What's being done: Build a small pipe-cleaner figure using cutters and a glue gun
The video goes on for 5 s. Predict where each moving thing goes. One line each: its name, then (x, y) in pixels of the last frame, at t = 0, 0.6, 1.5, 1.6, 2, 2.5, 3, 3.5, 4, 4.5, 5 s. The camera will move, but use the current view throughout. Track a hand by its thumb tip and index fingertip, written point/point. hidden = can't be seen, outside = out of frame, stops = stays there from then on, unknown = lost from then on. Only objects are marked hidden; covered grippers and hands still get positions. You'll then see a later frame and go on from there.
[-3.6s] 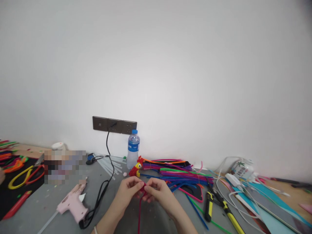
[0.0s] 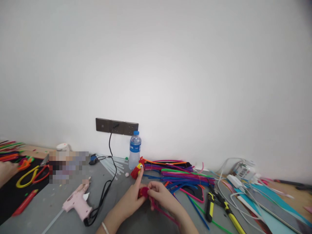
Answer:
magenta pipe cleaner with coiled end: (145, 192) (147, 193) (146, 187) (146, 187) (145, 187) (146, 188) (147, 184) (149, 187) stops
orange pipe-cleaner figure body: (141, 192) (143, 199) (145, 199) (145, 199) (145, 199) (145, 199) (145, 199) (148, 213) (150, 211) (147, 203) (140, 177)
pink hot glue gun: (78, 201) (78, 201) (78, 201) (78, 201) (78, 201) (78, 201) (78, 201) (78, 201) (78, 201) (77, 196) (158, 165)
left hand: (146, 196)/(144, 167) (149, 204)/(153, 184) (147, 191)/(146, 186) (147, 190)/(147, 185) (148, 190)/(147, 186) (149, 192)/(148, 188) (146, 188)/(147, 182) (152, 224)/(154, 212) (153, 215)/(152, 205) (151, 212)/(149, 199) (142, 175)/(140, 175)
right hand: (146, 192)/(148, 192) (149, 195)/(149, 195) (148, 185)/(152, 189) (148, 185)/(152, 190) (147, 185)/(150, 191) (148, 186)/(152, 191) (150, 180)/(153, 187) (164, 170)/(163, 174) (111, 207)/(107, 209) (83, 206)/(87, 190) (148, 168)/(148, 175)

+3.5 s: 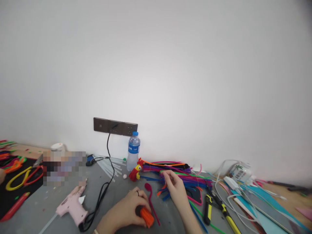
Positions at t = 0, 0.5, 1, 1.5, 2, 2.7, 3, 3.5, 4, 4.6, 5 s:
orange pipe-cleaner figure body: (147, 217) (148, 215) (146, 207) (139, 180) (137, 175) (135, 177) stops
pink hot glue gun: (73, 204) (73, 204) (72, 200) (159, 167) (164, 181) (159, 185) stops
left hand: (150, 229)/(152, 216) (151, 220)/(150, 209) (149, 216)/(148, 202) (140, 178)/(138, 178) (138, 178)/(135, 173) (134, 178)/(135, 174) stops
right hand: (163, 173)/(162, 177) (109, 212)/(105, 214) (78, 211)/(83, 193) (148, 171)/(148, 178) (160, 186)/(152, 181) (155, 191)/(149, 192) (152, 194)/(151, 199) (152, 193)/(149, 199) stops

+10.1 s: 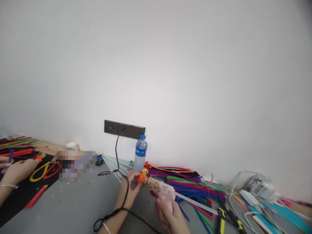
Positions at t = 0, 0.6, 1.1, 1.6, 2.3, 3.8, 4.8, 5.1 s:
pink hot glue gun: (164, 192) (166, 191) (165, 192) (166, 190) (166, 191) (170, 189) (167, 190) (167, 189)
right hand: (157, 197)/(158, 203) (157, 195)/(158, 201) (157, 195)/(158, 201) (159, 194)/(158, 198) (160, 196)/(160, 204) (163, 194)/(158, 194) (162, 196)/(155, 199) (164, 195)/(156, 198)

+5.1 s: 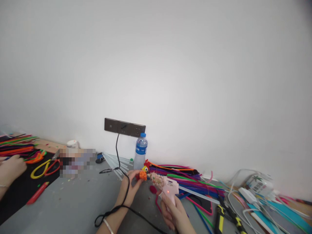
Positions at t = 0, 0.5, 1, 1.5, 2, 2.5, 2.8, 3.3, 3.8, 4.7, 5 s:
magenta pipe cleaner with coiled end: (154, 190) (154, 190) (154, 190) (154, 190) (154, 190) (154, 190) (154, 190) (154, 190) (152, 186) (158, 183) (158, 184)
orange pipe-cleaner figure body: (143, 175) (144, 175) (144, 177) (146, 179) (146, 179) (147, 179) (149, 182) (148, 180) (147, 179) (153, 189) (153, 189)
pink hot glue gun: (168, 187) (168, 187) (167, 188) (178, 194) (150, 182) (90, 171) (74, 199) (81, 204) stops
right hand: (164, 192)/(157, 195) (163, 193)/(156, 195) (161, 193)/(156, 196) (170, 198)/(164, 191) (150, 196)/(144, 197) (88, 193)/(94, 177) (92, 207)/(86, 200) (121, 209)/(119, 207) (155, 189)/(152, 187) (158, 182)/(159, 185) (157, 184)/(160, 188)

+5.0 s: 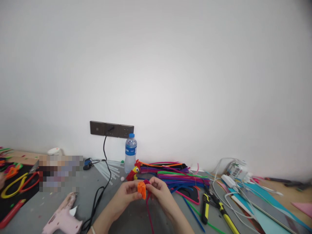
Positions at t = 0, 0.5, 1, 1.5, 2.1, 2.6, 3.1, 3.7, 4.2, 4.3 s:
magenta pipe cleaner with coiled end: (147, 184) (147, 186) (146, 186) (145, 183) (155, 187) (147, 187) (146, 188) (148, 181) (146, 202) (145, 202)
orange pipe-cleaner figure body: (142, 189) (141, 190) (141, 188) (139, 184) (141, 188) (140, 187) (140, 187) (137, 182) (143, 192) (143, 192)
left hand: (143, 195)/(146, 185) (143, 195)/(145, 187) (143, 193)/(145, 187) (141, 189)/(143, 183) (143, 194)/(145, 190) (142, 192)/(145, 188) (140, 192)/(143, 185) (138, 186)/(140, 178) (144, 198)/(147, 192) (144, 197)/(146, 191)
right hand: (146, 184)/(150, 187) (143, 184)/(148, 186) (145, 182)/(148, 186) (146, 181)/(148, 185) (152, 177)/(154, 182) (147, 182)/(149, 186) (143, 186)/(146, 189) (149, 181)/(151, 185) (144, 192)/(148, 194) (143, 192)/(147, 194)

